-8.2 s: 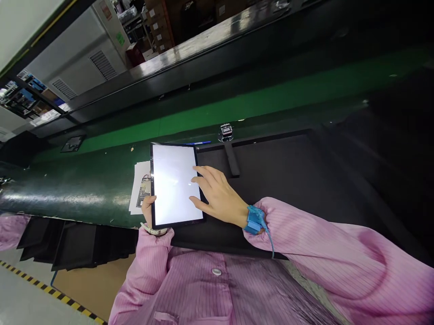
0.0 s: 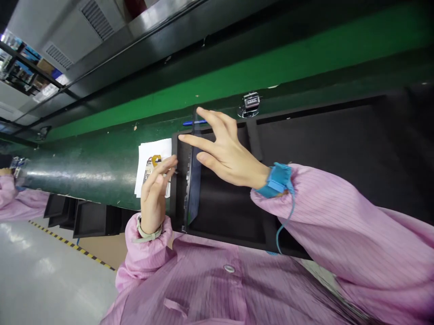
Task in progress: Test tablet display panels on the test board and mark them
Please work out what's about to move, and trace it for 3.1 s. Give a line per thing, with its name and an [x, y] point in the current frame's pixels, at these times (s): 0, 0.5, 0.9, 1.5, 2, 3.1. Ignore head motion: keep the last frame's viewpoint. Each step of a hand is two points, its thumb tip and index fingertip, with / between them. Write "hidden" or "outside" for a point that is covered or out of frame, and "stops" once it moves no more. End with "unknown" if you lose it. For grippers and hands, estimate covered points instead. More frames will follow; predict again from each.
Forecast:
tablet display panel: [192, 176] [198, 170] [199, 178] [212, 184] [208, 179] [211, 180]
orange flex cable: [156, 160] [156, 160] [156, 160] [159, 170] [167, 176] [155, 163]
left hand: [162, 175]/[172, 162] [167, 194]/[170, 182] [169, 196]/[173, 184] [153, 176]/[152, 161] [169, 171]/[171, 177] [197, 208]/[198, 185]
right hand: [195, 157]/[177, 139] [205, 158]/[185, 141] [207, 159]/[191, 146] [229, 176]/[231, 155] [178, 178]/[178, 179] [211, 143]/[214, 141]

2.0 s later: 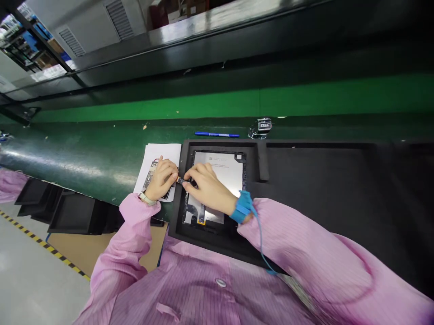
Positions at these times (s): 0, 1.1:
orange flex cable: [176, 178] [165, 163]
left hand: [178, 173]/[176, 180] [199, 215]/[205, 192]
right hand: [185, 182]/[184, 184] [222, 154]/[223, 153]

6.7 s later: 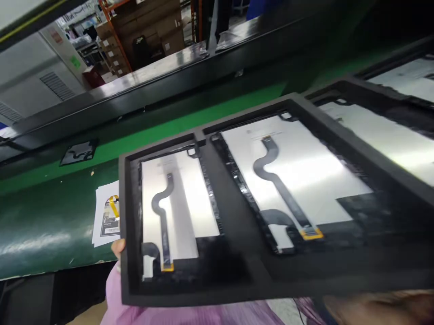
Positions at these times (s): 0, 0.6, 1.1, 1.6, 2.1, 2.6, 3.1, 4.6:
tablet display panel: [219, 204] [161, 226] [164, 214] [164, 208] stops
tablet display panel: [284, 165] [220, 206] [214, 194] [209, 190] stops
black foam tray: [263, 184] [200, 216] [195, 204] [178, 196] [188, 200] [190, 196] stops
blue marker pen: [153, 161] [153, 161] [153, 161] [153, 161] [153, 161] [153, 161] [153, 161] [191, 250]

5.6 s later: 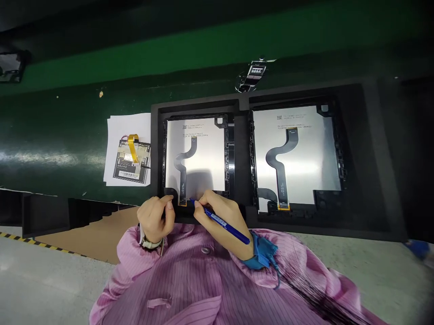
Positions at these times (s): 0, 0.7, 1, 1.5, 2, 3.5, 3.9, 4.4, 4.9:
tablet display panel: [197, 162] [192, 156] [190, 154] [142, 154] [144, 150] [195, 163] stops
tablet display panel: [297, 158] [297, 158] [297, 158] [297, 158] [297, 158] [297, 158] [297, 158] [329, 147] [305, 156]
blue marker pen: [220, 222] [240, 203] [262, 231] [251, 207] [190, 201] [409, 219] [333, 184] [341, 173] [432, 248]
left hand: [168, 202]/[174, 200] [171, 197]/[175, 190] [192, 215]/[173, 163] [128, 202]/[131, 169] [130, 201]/[136, 175] [235, 190]/[231, 169] [263, 192]/[253, 177] [259, 195]/[244, 178] [295, 147]/[272, 112]
right hand: [196, 204]/[204, 214] [221, 190]/[225, 170] [221, 212]/[215, 175] [232, 190]/[219, 165] [169, 195]/[167, 200] [387, 194]/[368, 182] [331, 177]/[327, 175] [324, 162]/[339, 167] unknown

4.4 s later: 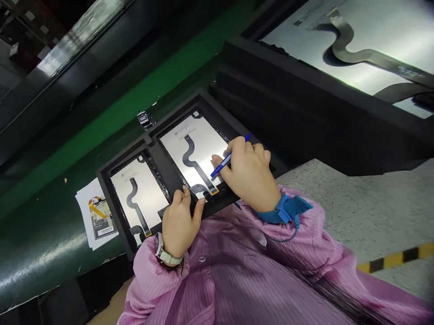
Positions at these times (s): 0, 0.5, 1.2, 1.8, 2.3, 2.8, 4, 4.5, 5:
tablet display panel: [197, 153] [152, 184] [154, 186] [189, 157] [202, 160] [198, 160] stops
blue marker pen: [229, 157] [211, 206] [210, 189] [279, 201] [250, 185] [241, 206] [102, 142] [131, 149] hidden
left hand: [198, 199]/[189, 189] [150, 180]/[141, 162] [147, 190]/[137, 170] [178, 183]/[175, 150] [198, 206]/[198, 201] [190, 235]/[208, 230] [108, 157]/[111, 151] [96, 162]/[97, 149] [99, 208]/[106, 200]
right hand: [215, 156]/[226, 154] [177, 202]/[170, 197] [178, 191]/[191, 200] [238, 195]/[235, 151] [233, 180]/[231, 161] [200, 209]/[206, 228] [214, 170]/[223, 141] [211, 165]/[222, 140] [152, 212]/[144, 194]

